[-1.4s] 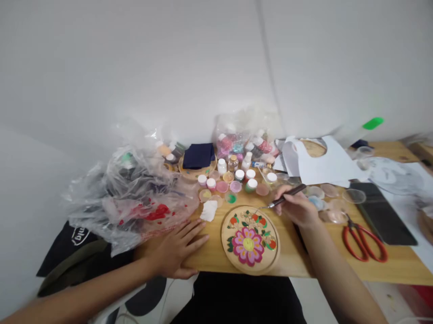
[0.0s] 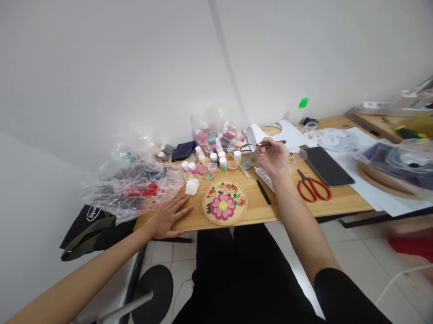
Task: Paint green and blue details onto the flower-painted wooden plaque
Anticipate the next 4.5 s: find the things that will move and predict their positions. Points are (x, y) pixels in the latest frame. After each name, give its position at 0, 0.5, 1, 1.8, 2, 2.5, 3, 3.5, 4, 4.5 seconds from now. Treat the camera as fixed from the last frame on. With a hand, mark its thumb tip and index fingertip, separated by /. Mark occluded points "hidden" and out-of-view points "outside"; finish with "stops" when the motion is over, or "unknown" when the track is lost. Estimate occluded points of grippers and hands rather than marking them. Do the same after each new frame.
palette knife with dark wooden handle: (261, 144) (264, 145) (247, 154) (230, 168) (230, 169) (229, 170) (233, 165) (231, 165) (226, 173) (225, 175)
left hand: (183, 232)/(193, 207) (183, 234)/(193, 207) (182, 234)/(193, 208) (182, 235)/(193, 208) (183, 235)/(193, 208) (183, 234)/(193, 207) (208, 223)/(202, 197) (213, 219)/(202, 195) (208, 213)/(202, 195) (206, 214)/(202, 197)
right hand: (267, 139)/(265, 141) (269, 134)/(267, 141) (244, 144)/(244, 154) (227, 166)/(226, 170) (227, 166)/(226, 171) (227, 166)/(226, 170) (230, 163)/(230, 167) (229, 163)/(229, 169) (223, 168)/(221, 173) (221, 171)/(220, 176)

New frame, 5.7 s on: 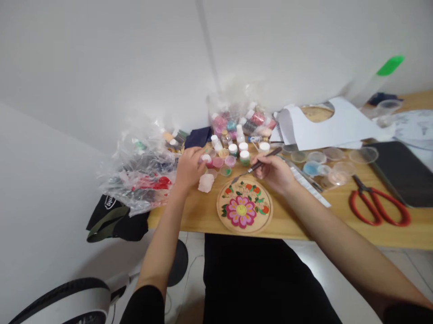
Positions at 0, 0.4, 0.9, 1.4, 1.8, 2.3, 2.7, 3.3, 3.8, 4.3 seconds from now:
palette knife with dark wooden handle: (257, 166) (258, 166) (258, 166) (258, 166) (260, 172) (260, 166) (246, 173) (258, 173) (256, 181) (257, 181)
left hand: (204, 161)/(205, 153) (206, 161)/(207, 155) (205, 161)/(205, 156) (203, 161)/(204, 156) (209, 168)/(202, 154) (211, 194)/(195, 181) (212, 199)/(195, 186) (209, 202)/(208, 199) (211, 203)/(214, 197) (211, 202)/(214, 198)
right hand: (256, 160)/(254, 166) (257, 160)/(254, 165) (255, 160)/(253, 165) (255, 160)/(253, 165) (258, 168)/(255, 172) (260, 160)/(257, 164) (241, 169)/(243, 173) (257, 169)/(259, 170) (254, 175)/(259, 176) (254, 175)/(258, 176)

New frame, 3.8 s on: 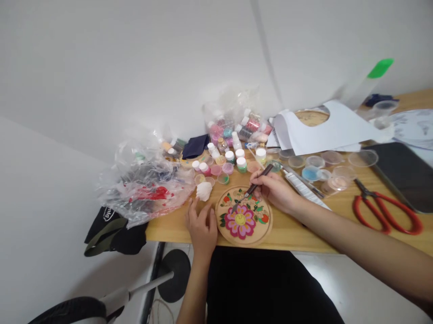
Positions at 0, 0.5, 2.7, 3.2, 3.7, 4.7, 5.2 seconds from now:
palette knife with dark wooden handle: (252, 187) (253, 187) (207, 224) (202, 223) (207, 220) (226, 177) (232, 169)
left hand: (209, 210)/(212, 204) (209, 210)/(212, 204) (202, 216)/(209, 220) (200, 217)/(209, 219) (203, 210)/(205, 210) (228, 171)/(226, 178) unknown

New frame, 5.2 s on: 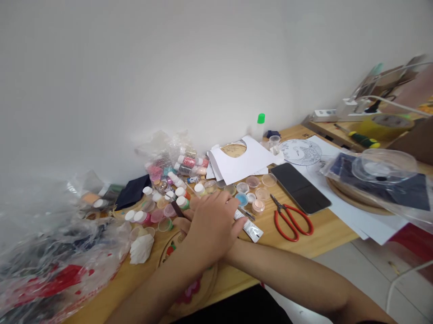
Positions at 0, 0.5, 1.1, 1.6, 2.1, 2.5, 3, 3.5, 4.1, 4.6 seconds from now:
palette knife with dark wooden handle: (171, 213) (177, 203) (185, 202) (190, 193) (195, 202) (195, 214) (198, 210) (198, 214) (199, 218) (196, 224)

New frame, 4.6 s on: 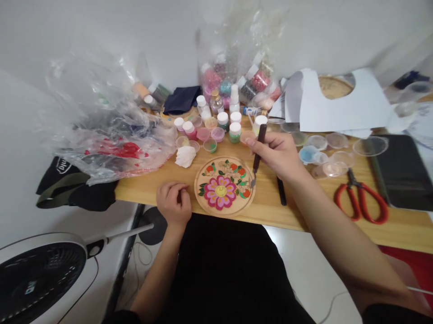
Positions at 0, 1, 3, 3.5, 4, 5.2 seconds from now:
palette knife with dark wooden handle: (258, 155) (256, 157) hidden hidden hidden (159, 156)
small clear cup of blue paint: (309, 154) (309, 154) hidden hidden (239, 152) (175, 168)
right hand: (241, 140)/(253, 155) (240, 142)/(263, 157) unknown

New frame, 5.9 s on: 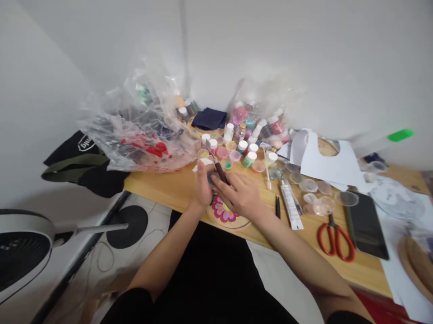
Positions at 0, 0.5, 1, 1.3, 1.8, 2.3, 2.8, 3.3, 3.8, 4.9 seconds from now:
palette knife with dark wooden handle: (219, 167) (225, 160) (262, 141) (248, 150) (234, 153) (231, 159) (229, 156) (230, 159) stops
small clear cup of blue paint: (214, 178) (219, 172) (231, 163) (227, 155) (224, 159) (222, 157) (220, 156) (221, 157) (222, 157) (225, 155)
clear plastic pipette: (267, 172) (267, 172) (267, 172) (267, 172) (267, 172) (268, 171) (312, 149) (312, 151) (301, 144) (307, 150)
left hand: (198, 155)/(221, 177) (208, 155)/(228, 174) (235, 143)/(243, 166) (226, 138)/(234, 156) (223, 143)/(232, 163) (221, 140)/(232, 160) (219, 139)/(233, 156) (221, 142)/(234, 156) (221, 142)/(234, 157) (227, 141)/(234, 152)
right hand: (216, 187)/(207, 181) (222, 180)/(215, 174) (249, 153)/(246, 146) (239, 165)/(236, 155) (226, 174)/(224, 166) (271, 185)/(272, 188) (313, 158)/(316, 159) (315, 150)/(318, 150) (299, 150)/(302, 148) (335, 143)/(330, 151)

